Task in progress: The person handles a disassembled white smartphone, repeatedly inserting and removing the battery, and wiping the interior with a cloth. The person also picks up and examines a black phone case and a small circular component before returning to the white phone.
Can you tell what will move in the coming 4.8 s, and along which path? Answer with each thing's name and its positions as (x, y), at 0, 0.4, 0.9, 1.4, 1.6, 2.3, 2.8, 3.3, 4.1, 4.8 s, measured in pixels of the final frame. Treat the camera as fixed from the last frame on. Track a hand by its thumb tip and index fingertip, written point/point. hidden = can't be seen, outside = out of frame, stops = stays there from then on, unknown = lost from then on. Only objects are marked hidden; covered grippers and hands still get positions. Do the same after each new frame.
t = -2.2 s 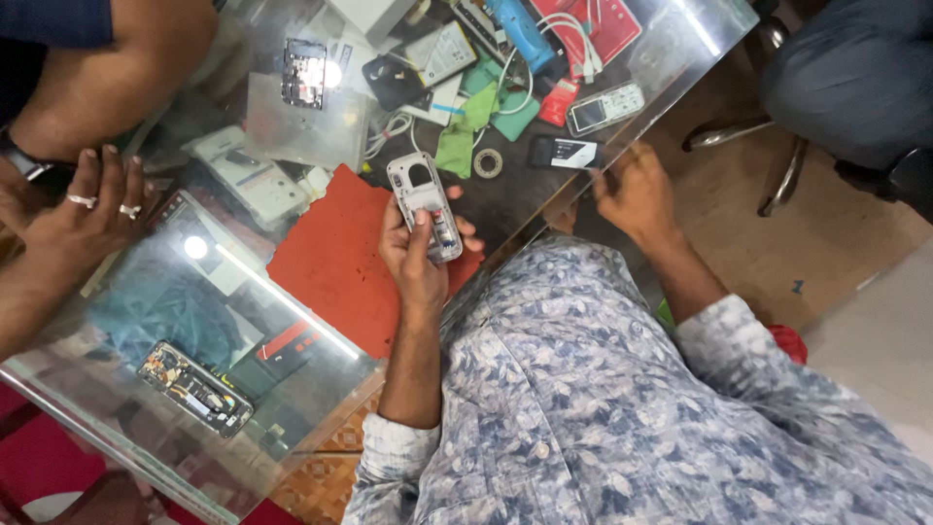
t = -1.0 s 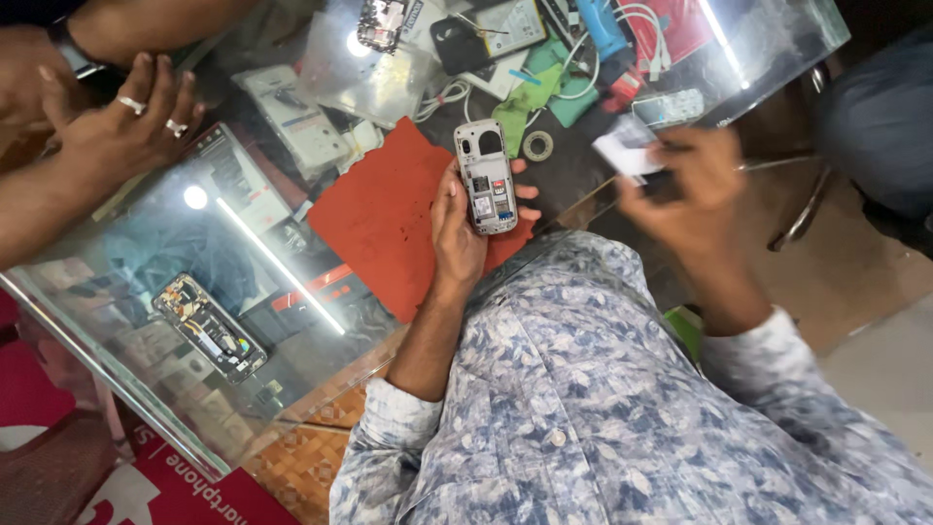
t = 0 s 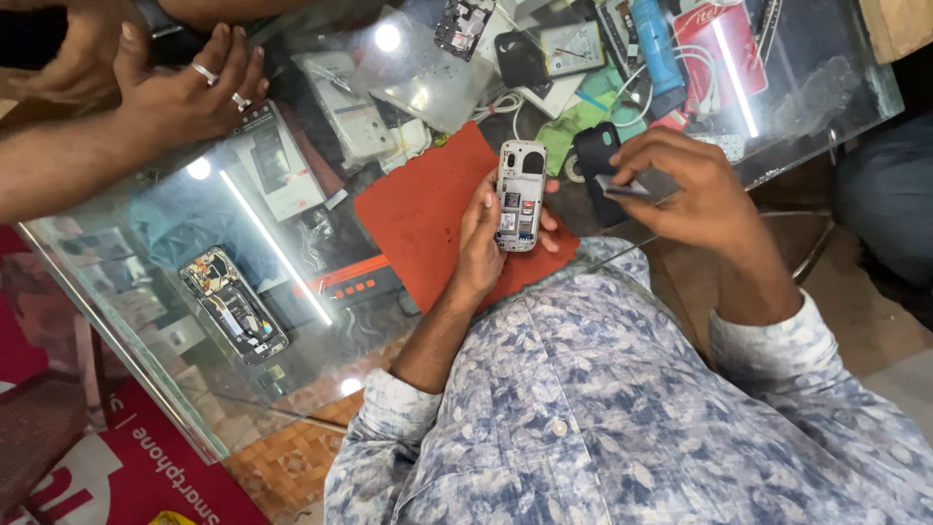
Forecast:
white phone with open back: (519, 195) (522, 192) (545, 192) (548, 197) (560, 208) (542, 200) (542, 208) (537, 201) (519, 192) (522, 192)
black and white phone battery: (624, 190) (610, 165) (548, 218) (579, 217) (571, 226) (550, 215) (544, 225) (542, 220) (520, 207) (527, 207)
left hand: (485, 190)/(521, 160) (480, 186)/(524, 152) (506, 188)/(540, 157) (541, 194)/(550, 164) (539, 188)/(569, 171) (534, 185)/(552, 180) (527, 187)/(549, 177) (523, 187)/(548, 176) (531, 187)/(535, 172) (498, 176)/(535, 179)
right hand: (624, 202)/(625, 177) (632, 153)/(601, 147) (572, 219)/(559, 202) (579, 222)/(589, 189) (570, 232)/(581, 204) (556, 240)/(554, 190) (546, 231)/(546, 194) (555, 226)/(543, 193) (598, 197)/(631, 149) (600, 186)/(611, 166)

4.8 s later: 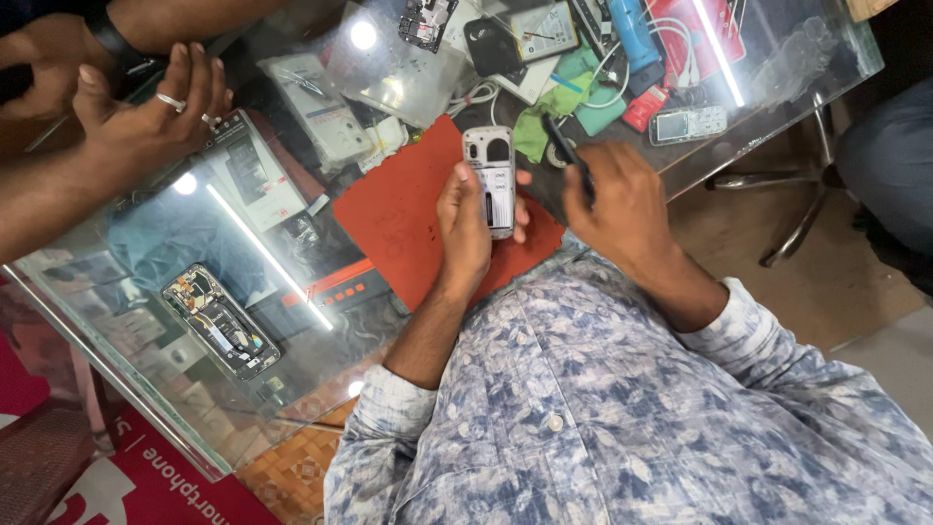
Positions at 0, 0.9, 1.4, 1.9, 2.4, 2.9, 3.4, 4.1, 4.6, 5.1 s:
white phone with open back: (490, 182) (509, 197) (534, 200) (538, 208) (555, 212) (520, 193) (490, 187) (509, 192) (506, 196) (497, 193)
black and white phone battery: (496, 197) hidden hidden hidden hidden hidden (493, 203) (510, 213) (514, 220) (640, 138)
small black phone back cover: (569, 157) (523, 189) (541, 204) (544, 213) (549, 220) (528, 204) (583, 179) (590, 135) stops
left hand: (464, 167)/(503, 168) (524, 201)/(530, 171) (554, 233)/(564, 228) (555, 233)/(573, 225) (555, 238)/(547, 225) (502, 189)/(549, 207) (463, 178)/(506, 178) (484, 190)/(523, 191) (483, 195)/(513, 209) (481, 187)/(523, 189)
right hand: (568, 172)/(578, 151) (543, 175)/(552, 131) (557, 187)/(532, 174) (556, 184)/(545, 192) (569, 213)/(551, 200) (541, 193)/(545, 144) (619, 180)/(645, 159) (511, 257)/(519, 175) (499, 246)/(531, 186) (621, 145)/(639, 133)

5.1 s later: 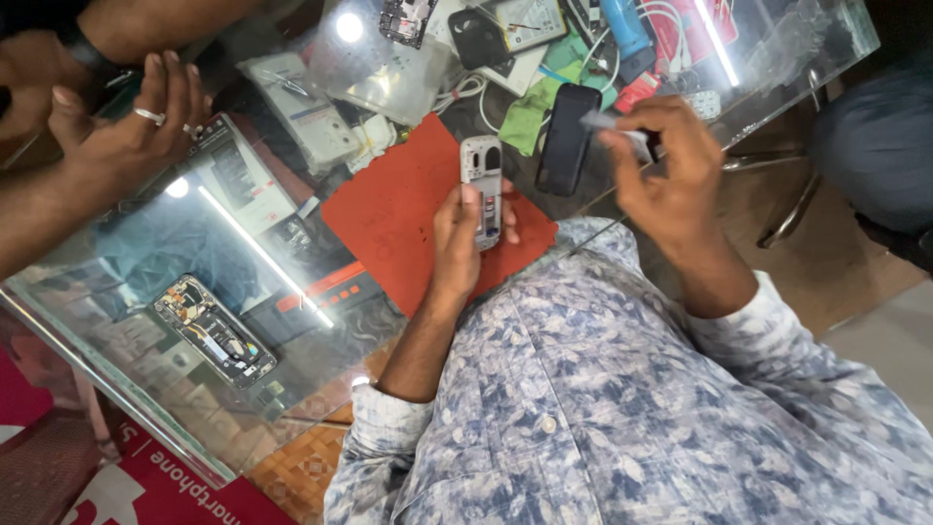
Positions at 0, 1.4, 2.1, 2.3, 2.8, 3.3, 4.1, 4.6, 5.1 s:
white phone with open back: (481, 193) (440, 183) (476, 224) (460, 243) (399, 363) (388, 488) (378, 460) (391, 389) (476, 315)
black and white phone battery: (620, 133) (667, 226) (633, 168) stops
small black phone back cover: (567, 139) (647, 220) (632, 167) stops
left hand: (463, 188)/(507, 188) (403, 182)/(454, 155) (469, 225)/(472, 194) (464, 243)/(453, 215) (398, 369)/(389, 332) (382, 497)/(374, 461) (351, 481)/(364, 431) (362, 401)/(391, 358) (447, 311)/(489, 282)
right hand: (602, 139)/(620, 126) (651, 242)/(670, 233) (615, 150)/(624, 134) (599, 224)/(598, 218) (493, 312)/(489, 299) (446, 330)/(456, 303) (440, 328)/(464, 321) (491, 388)/(504, 377) (558, 331)/(578, 323)

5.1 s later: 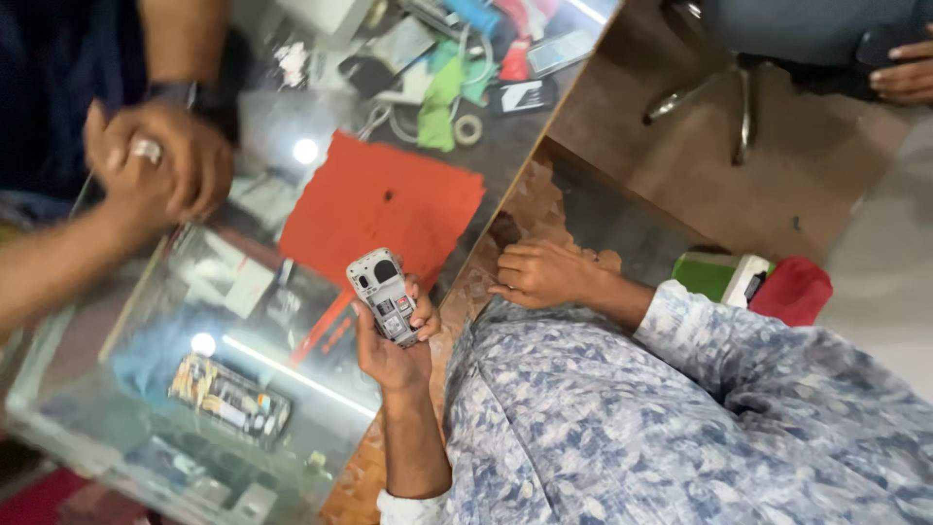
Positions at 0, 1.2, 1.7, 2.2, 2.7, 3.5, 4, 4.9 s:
white phone with open back: (385, 298) (399, 177) (411, 174) (411, 172) (411, 172) (406, 172) (403, 168) (435, 181)
small black phone back cover: (520, 98) (520, 98) (520, 98) (520, 98) (520, 98) (532, 108) (553, 87) (615, 79)
red-orange work mat: (380, 216) (380, 216) (380, 216) (380, 216) (380, 216) (380, 216) (380, 216) (308, 201)
silver keypad phone: (560, 52) (600, 40) (579, 32) (597, 34) (592, 19) (530, 26) stops
left hand: (350, 301)/(393, 260) (364, 169)/(420, 143) (379, 170)/(429, 141) (377, 168)/(427, 139) (378, 168)/(427, 137) (372, 167)/(422, 138) (367, 164)/(415, 134) (446, 218)/(423, 157)
right hand: (495, 294)/(514, 282) (608, 84)/(598, 48) (601, 59)/(608, 49) (602, 44)/(603, 45) (608, 40)/(616, 34) (544, 141)/(539, 106) (564, 101)/(562, 96) (636, 79)/(632, 88)

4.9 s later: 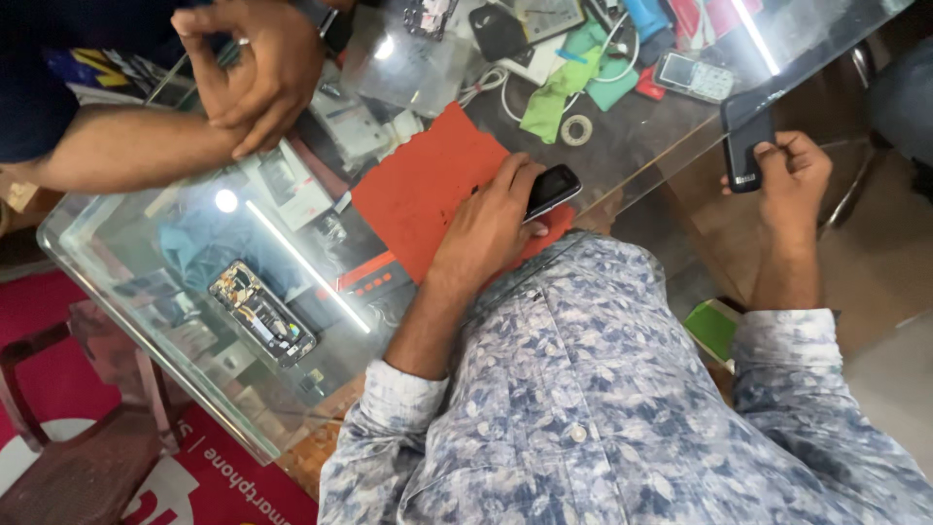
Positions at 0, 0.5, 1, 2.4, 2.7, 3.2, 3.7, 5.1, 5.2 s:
white phone with open back: (542, 195) (316, 172) (350, 121) (364, 230) (362, 227) (371, 225) (368, 224) (384, 224) (391, 224)
small black phone back cover: (748, 141) (718, 141) (698, 144) (623, 117) stops
red-orange work mat: (437, 190) (393, 235) (399, 200) (448, 169) stops
large black smartphone case: hidden (456, 178) (456, 178) hidden hidden hidden (558, 204) (705, 158) (659, 124)
left hand: (542, 232)/(539, 170) (364, 192)/(351, 158) (385, 140)/(381, 113) (331, 235)/(358, 202) (329, 238)/(356, 204) (336, 232)/(371, 202) (327, 232)/(368, 202) (357, 229)/(382, 199) (365, 229)/(391, 200)
right hand: (761, 144)/(753, 151) (735, 145)/(732, 146) (719, 151)/(719, 152) (547, 251)/(553, 245) (484, 257)/(455, 242) (508, 266)/(488, 250) (581, 213)/(586, 195) (763, 147)/(753, 142) (705, 147)/(698, 139)

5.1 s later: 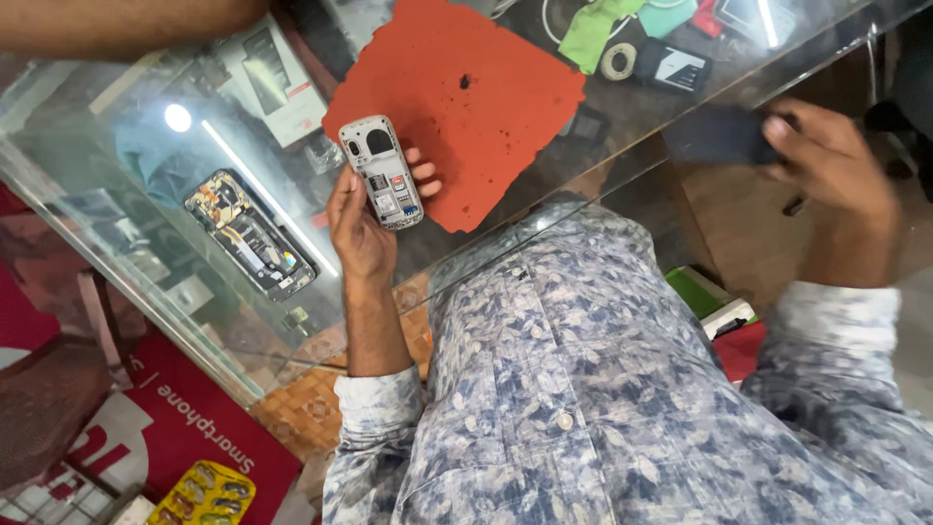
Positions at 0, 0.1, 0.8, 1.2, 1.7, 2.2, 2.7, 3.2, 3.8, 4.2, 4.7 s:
white phone with open back: (382, 172) (390, 173) (435, 173) (440, 164) (467, 162) (452, 148) (448, 147) (471, 141) (477, 140) (473, 138) (515, 161)
black and white phone battery: (681, 69) (681, 69) (681, 69) (681, 69) (681, 69) (681, 69) (681, 69) (681, 69) (687, 93) (667, 174) (600, 187)
large black smartphone case: (723, 137) (689, 94) (676, 38) (624, 33) (584, 65) (543, 59) (569, 65) stops
left hand: (353, 175)/(381, 143) (362, 176)/(392, 146) (409, 166)/(442, 146) (403, 159)/(443, 129) (443, 143)/(477, 138) (444, 128)/(483, 118) (433, 124)/(476, 117) (439, 128)/(482, 116) (439, 128)/(485, 108) (433, 128)/(482, 108) (459, 155)/(529, 128)
right hand: (772, 133)/(762, 126) (721, 125)/(713, 116) (679, 87)/(682, 81) (664, 89)/(669, 84) (571, 117)/(623, 55) (568, 122)/(555, 51) (588, 128)/(629, 38) (693, 129)/(684, 99) (669, 102)/(686, 76) (664, 193)/(657, 174) (619, 182)/(612, 157)

